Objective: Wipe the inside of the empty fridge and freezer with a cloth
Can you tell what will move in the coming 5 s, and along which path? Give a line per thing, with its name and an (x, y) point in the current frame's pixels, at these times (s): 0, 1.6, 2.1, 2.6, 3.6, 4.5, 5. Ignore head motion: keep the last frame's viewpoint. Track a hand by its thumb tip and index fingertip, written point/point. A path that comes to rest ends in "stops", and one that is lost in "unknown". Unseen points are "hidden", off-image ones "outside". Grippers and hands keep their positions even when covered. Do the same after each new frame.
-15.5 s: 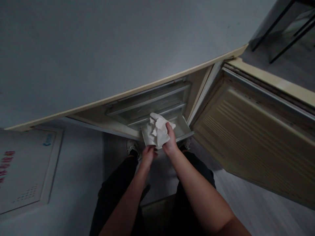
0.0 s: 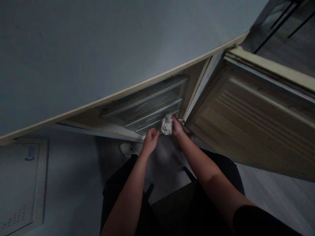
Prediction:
white cloth: (167, 125) (231, 166) (279, 148) outside (297, 135) (306, 134) (306, 132)
clear plastic freezer drawer: (157, 125) (180, 125) stops
cream freezer door: (253, 115) (253, 115) (255, 124) (253, 111) (263, 113) (260, 110) (261, 108)
left hand: (158, 133)/(157, 131) outside/(289, 210) (306, 87)/(262, 82) (313, 75)/(264, 74) (309, 80)/(265, 75) (304, 78)/(263, 74) (309, 75)/(262, 73)

